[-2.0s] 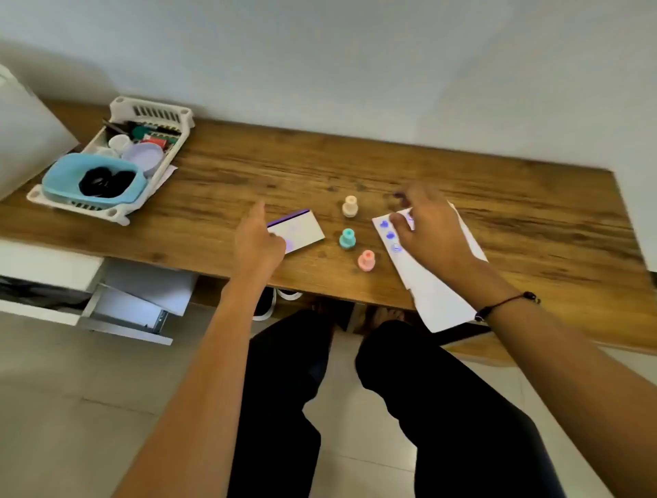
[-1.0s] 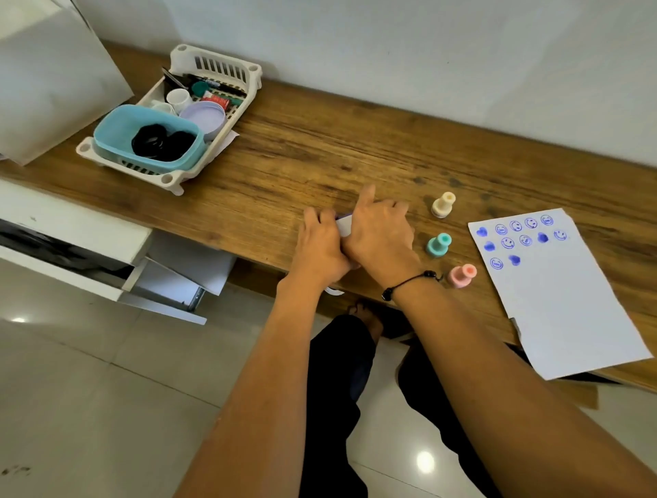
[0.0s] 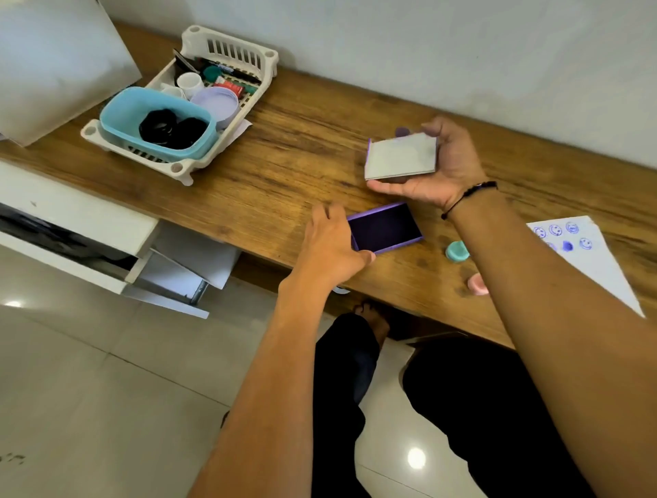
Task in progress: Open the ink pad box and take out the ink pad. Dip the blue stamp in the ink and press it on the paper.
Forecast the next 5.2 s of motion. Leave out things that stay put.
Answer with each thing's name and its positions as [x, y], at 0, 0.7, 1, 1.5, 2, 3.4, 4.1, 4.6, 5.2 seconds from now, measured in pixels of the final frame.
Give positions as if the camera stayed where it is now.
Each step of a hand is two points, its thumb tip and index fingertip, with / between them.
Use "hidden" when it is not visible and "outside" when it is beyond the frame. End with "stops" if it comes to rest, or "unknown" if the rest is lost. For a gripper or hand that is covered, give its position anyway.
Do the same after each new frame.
white ink pad lid with purple edges: [401, 156] [371, 178] stops
turquoise blue stamp: [457, 251] [457, 251] [455, 248] [415, 216] [372, 222] hidden [589, 241] [553, 258] hidden
turquoise stamp cap: hidden hidden hidden [404, 220] [345, 222] [359, 216] [565, 219] hidden hidden
left hand: [375, 251]/[342, 195] [383, 251]/[351, 201] [395, 223]/[388, 195] [403, 215]/[408, 222] [346, 212]/[337, 214] [359, 206]/[348, 212] [567, 221]/[575, 237] [557, 229]/[537, 238] [556, 227]/[525, 235]
right hand: [403, 132]/[393, 136] [456, 172]/[451, 173] [451, 248]/[461, 236] [415, 214]/[418, 210] [379, 219]/[376, 204] [374, 236]/[367, 212] [594, 239]/[586, 235] [568, 254]/[562, 244] [550, 262]/[537, 239]

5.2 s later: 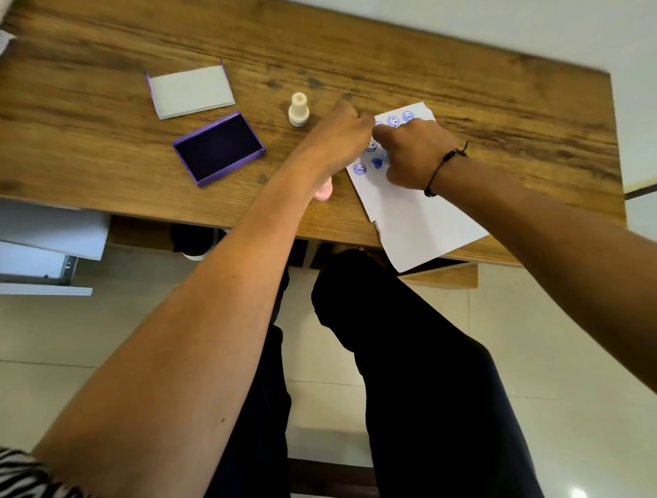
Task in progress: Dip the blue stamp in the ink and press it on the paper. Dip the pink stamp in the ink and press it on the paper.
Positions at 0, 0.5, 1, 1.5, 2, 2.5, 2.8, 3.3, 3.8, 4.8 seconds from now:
turquoise blue stamp: hidden hidden [431, 121] [335, 126] [289, 116] [299, 141] [304, 153] stops
pink stamp: [324, 190] [324, 190] [324, 190] [324, 190] [324, 190] [318, 188] [314, 186] [271, 155] [198, 95] hidden
turquoise stamp cap: hidden hidden [319, 113] [324, 131] [280, 118] hidden hidden hidden hidden hidden
pink stamp cap: hidden hidden hidden hidden hidden hidden hidden [264, 156] [146, 116] [154, 133]
left hand: [370, 112]/[360, 130] [372, 114]/[368, 132] [317, 99]/[329, 112] [323, 130]/[328, 136] [276, 112]/[279, 131] [259, 150]/[270, 145] [257, 155]/[270, 154] [264, 151]/[263, 159] [146, 104]/[143, 114] [153, 120]/[159, 128]
right hand: [388, 154]/[378, 134] [389, 158]/[378, 133] [429, 119]/[436, 121] [339, 120]/[335, 124] [287, 106]/[283, 110] [309, 138]/[307, 111] [324, 176]/[333, 162] [284, 158]/[273, 154] [201, 79]/[202, 78] [191, 156]/[187, 137]

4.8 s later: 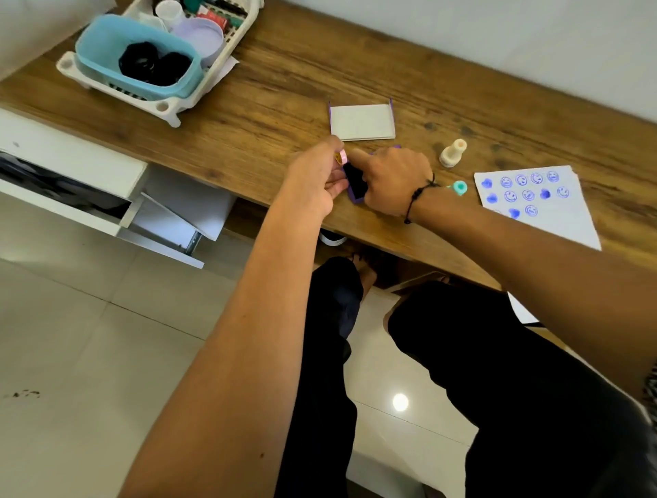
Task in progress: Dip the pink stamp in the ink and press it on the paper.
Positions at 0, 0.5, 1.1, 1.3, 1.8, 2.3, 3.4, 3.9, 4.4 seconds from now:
pink stamp: hidden hidden [453, 145] [553, 157] [562, 209] hidden [591, 176] [520, 174] [421, 211]
pink stamp cap: [343, 156] [349, 154] [409, 147] [490, 150] [532, 214] [526, 208] [545, 187] [507, 177] hidden
left hand: [346, 146]/[349, 153] [350, 143]/[343, 150] [409, 135]/[414, 145] [491, 142]/[500, 156] [535, 199]/[541, 212] [531, 194]/[529, 207] [548, 183]/[554, 199] [509, 177]/[511, 188] [416, 173]/[419, 185]
right hand: [357, 178]/[355, 161] [372, 178]/[370, 161] [456, 147]/[451, 138] [549, 165]/[552, 154] [571, 202]/[561, 196] [558, 207]/[552, 191] [589, 177]/[598, 170] [519, 170]/[527, 173] [432, 196]/[431, 187]

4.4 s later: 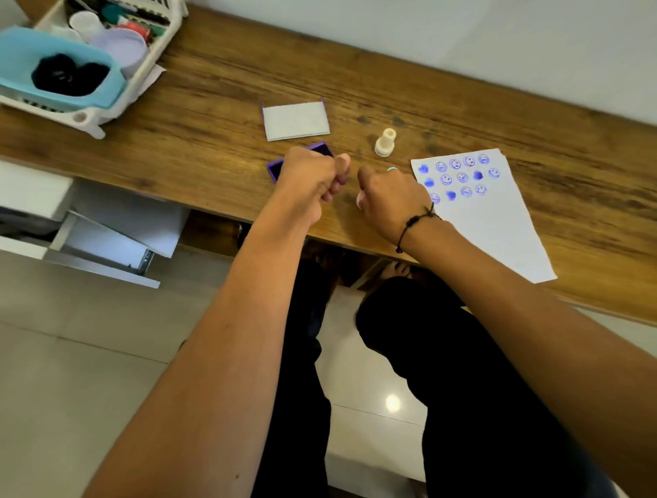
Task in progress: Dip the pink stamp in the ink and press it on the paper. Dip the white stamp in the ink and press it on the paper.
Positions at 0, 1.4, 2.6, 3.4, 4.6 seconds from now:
cream white stamp: [386, 143] [284, 127] hidden [360, 136] hidden
cream white stamp cap: hidden [275, 131] [263, 147] [312, 148] hidden
left hand: [347, 162]/[350, 172] [271, 124]/[276, 137] [264, 134]/[262, 141] [311, 134]/[312, 144] [496, 206]/[497, 206]
right hand: [368, 184]/[367, 175] [286, 117]/[285, 120] [296, 169]/[291, 151] [359, 135]/[347, 134] [505, 182]/[501, 167]

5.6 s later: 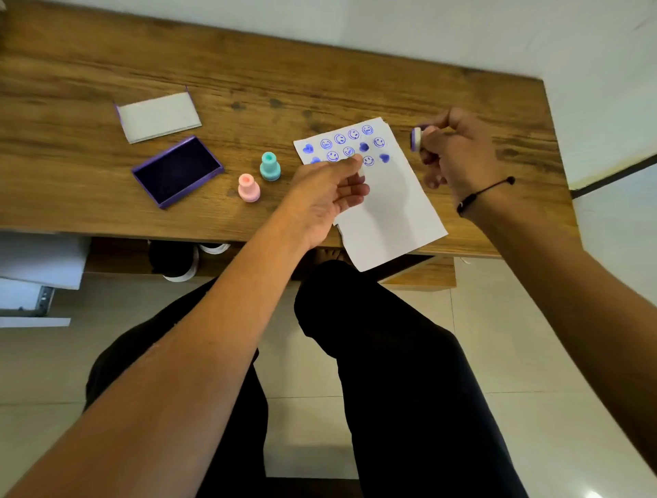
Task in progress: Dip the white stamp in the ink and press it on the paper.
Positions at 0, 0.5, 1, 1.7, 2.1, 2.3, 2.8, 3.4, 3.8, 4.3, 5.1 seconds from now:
cream white stamp: [420, 139] [369, 146] [194, 129] hidden hidden hidden hidden [311, 145] [343, 179] [337, 181] hidden
cream white stamp cap: hidden hidden hidden hidden hidden [76, 142] [95, 99] [237, 123] [274, 142] [309, 159] hidden
left hand: [363, 158]/[364, 166] [354, 147]/[358, 158] [118, 108]/[140, 121] [78, 95]/[98, 109] [66, 99]/[91, 116] [65, 127]/[87, 143] [80, 86]/[110, 100] [234, 107]/[238, 128] [317, 152]/[321, 162] [300, 145]/[313, 160] [302, 149]/[314, 158]
right hand: [429, 131]/[425, 133] [378, 135]/[371, 137] [193, 117]/[190, 112] [164, 170]/[148, 148] [161, 169]/[150, 153] [162, 173]/[147, 155] [169, 167]/[171, 165] [307, 140]/[311, 141] [342, 170]/[343, 165] [335, 171]/[340, 171] [318, 184]/[310, 167]

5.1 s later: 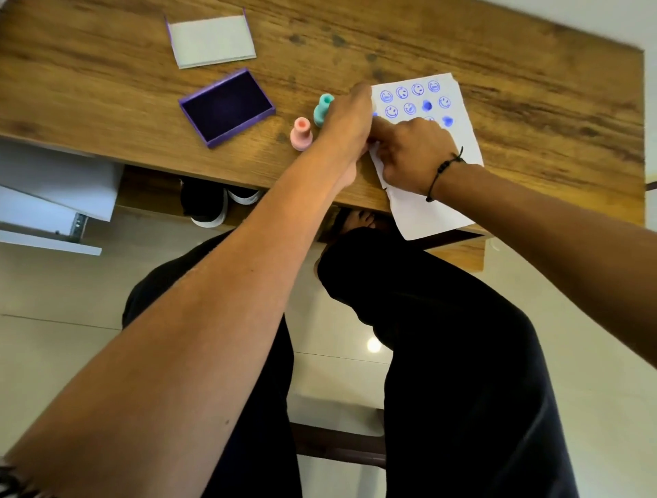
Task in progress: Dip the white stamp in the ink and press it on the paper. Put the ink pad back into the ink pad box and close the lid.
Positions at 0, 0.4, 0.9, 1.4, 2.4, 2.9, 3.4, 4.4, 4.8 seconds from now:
white ink pad lid with purple edges: [211, 41] [211, 41] [211, 41] [211, 41] [211, 41] [211, 41] [211, 41] [193, 3] [211, 103]
cream white stamp: hidden hidden hidden [447, 115] [360, 119] [337, 142] [332, 146] stops
left hand: [366, 97]/[381, 108] [367, 95]/[384, 108] [364, 95]/[379, 111] [365, 92]/[366, 113] [353, 108]/[358, 134] [271, 73]/[290, 93] [169, 67]/[187, 59] [179, 52]/[179, 57] [142, 62]/[168, 88]
right hand: [375, 140]/[367, 120] [374, 138]/[364, 122] [391, 132]/[388, 121] [446, 106]/[457, 108] [360, 109]/[368, 116] [339, 133]/[342, 123] [243, 6]/[252, 33] outside/[185, 29] [178, 134]/[237, 71]

